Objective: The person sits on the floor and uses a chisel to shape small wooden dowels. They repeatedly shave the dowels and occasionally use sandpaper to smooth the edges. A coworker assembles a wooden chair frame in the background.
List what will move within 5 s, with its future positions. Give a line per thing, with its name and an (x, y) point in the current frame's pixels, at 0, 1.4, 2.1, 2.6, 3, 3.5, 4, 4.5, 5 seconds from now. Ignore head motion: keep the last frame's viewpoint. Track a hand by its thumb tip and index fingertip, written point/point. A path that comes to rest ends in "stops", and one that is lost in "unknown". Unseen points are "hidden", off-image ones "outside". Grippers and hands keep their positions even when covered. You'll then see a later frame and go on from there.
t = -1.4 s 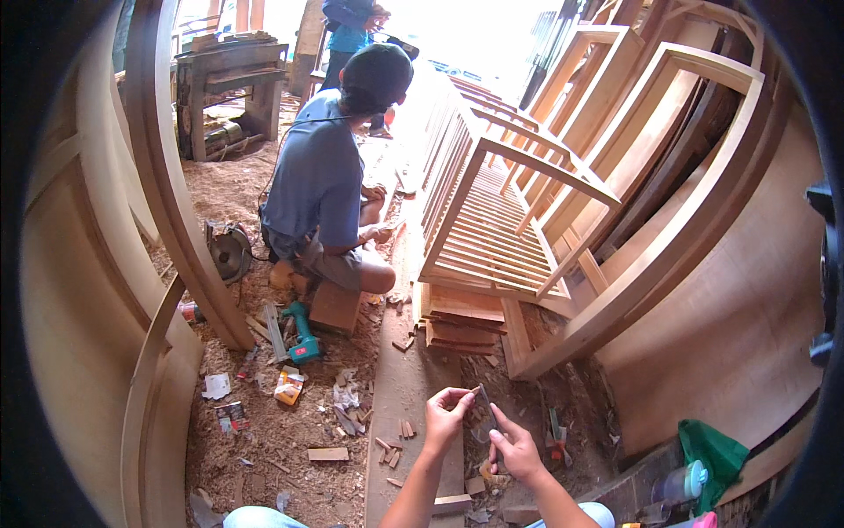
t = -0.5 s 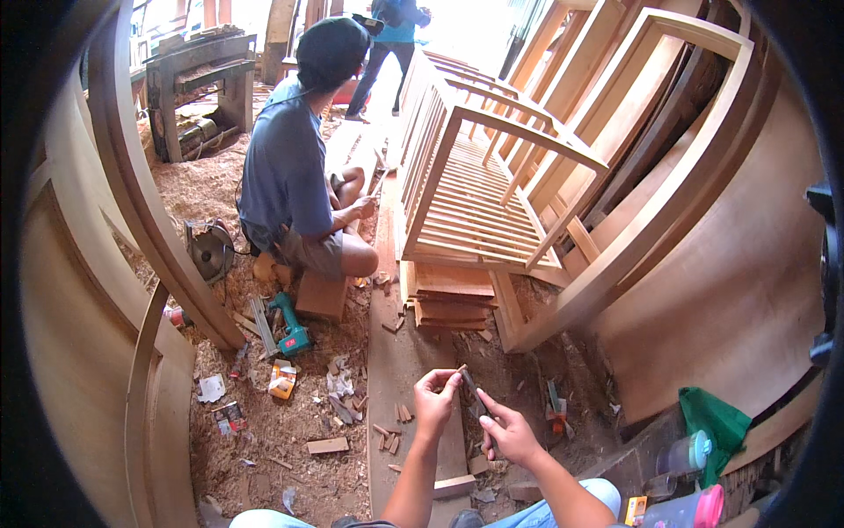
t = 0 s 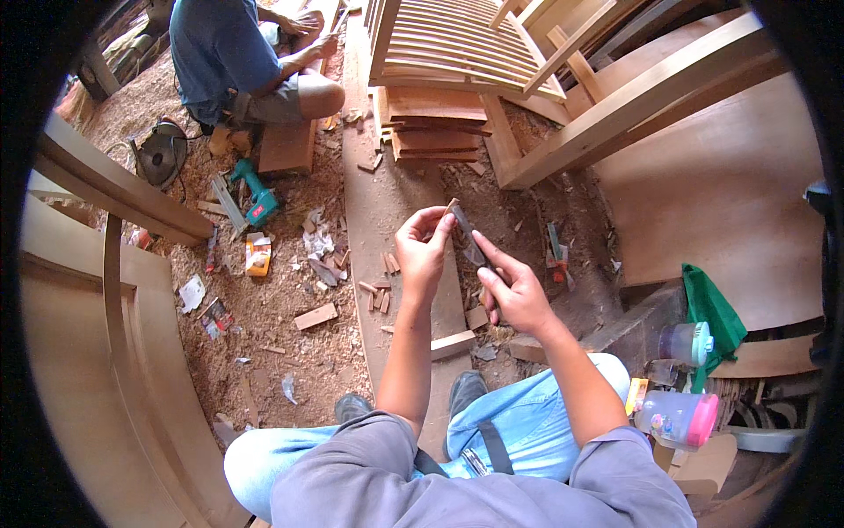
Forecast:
steel chisel: (479, 257) (475, 252) (450, 191) (424, 218) (427, 221) (436, 218) (441, 217) (427, 216) (423, 208)
small wooden dowel: (451, 206) (436, 210) (384, 150) (362, 177) (376, 186) (381, 183) (386, 178) (380, 180) (391, 170)
left hand: (451, 216)/(450, 211) (434, 219)/(434, 214) (377, 156)/(388, 160) (352, 180)/(359, 188) (379, 191)/(380, 186) (383, 190)/(381, 188) (389, 185)/(388, 185) (383, 187)/(382, 188) (398, 184)/(395, 185)
right hand: (481, 275)/(476, 236) (477, 269)/(468, 236) (450, 193)/(439, 163) (426, 231)/(404, 199) (430, 235)/(409, 203) (438, 229)/(417, 201) (442, 227)/(422, 199) (427, 225)/(411, 198) (431, 206)/(421, 182)

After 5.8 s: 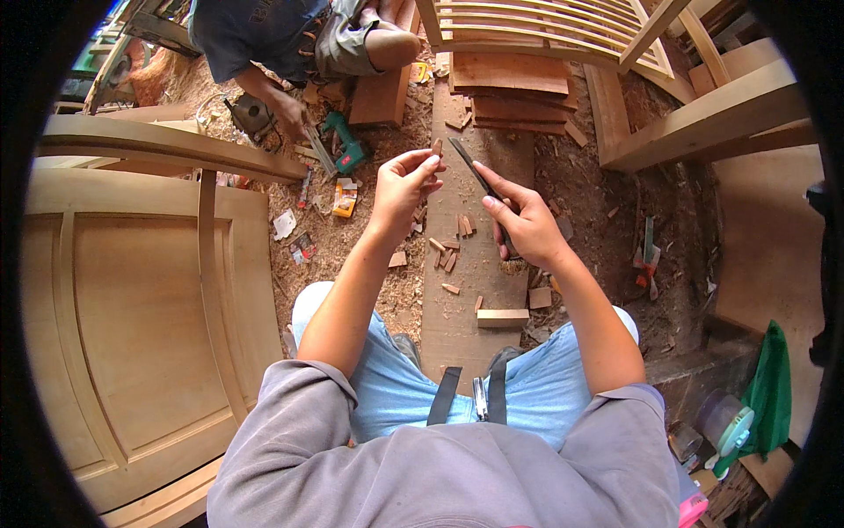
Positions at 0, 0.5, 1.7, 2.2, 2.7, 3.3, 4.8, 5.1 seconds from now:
steel chisel: (489, 190) (470, 196) (466, 195) (540, 155) (478, 198) stops
left hand: (435, 158)/(437, 153) (451, 176)/(448, 172) (437, 162)/(434, 154) (432, 172)/(431, 165) (419, 158)/(420, 144) (424, 163)/(427, 152) (424, 155)/(425, 150) (423, 155)/(428, 153)
right hand: (483, 202)/(476, 168) (485, 187)/(479, 165) (466, 205)/(463, 179) (540, 161)/(540, 134) (476, 207)/(467, 177) stops

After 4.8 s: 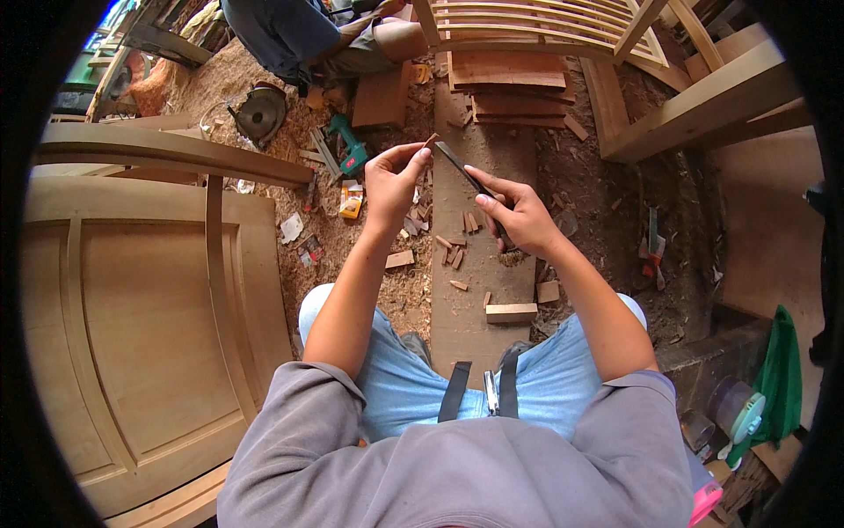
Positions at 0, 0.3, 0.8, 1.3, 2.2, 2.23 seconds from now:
steel chisel: (479, 187) (478, 191) (476, 181) (515, 155) (470, 179) (471, 179)
left hand: (428, 152)/(428, 147) (427, 151)/(431, 150) (442, 149)/(443, 150) (413, 146)/(420, 146) (442, 149)/(444, 150) (446, 155)/(447, 155)
right hand: (478, 202)/(468, 170) (478, 203)/(467, 174) (478, 189)/(473, 168) (516, 170)/(511, 142) (477, 182)/(473, 162) (484, 176)/(480, 160)

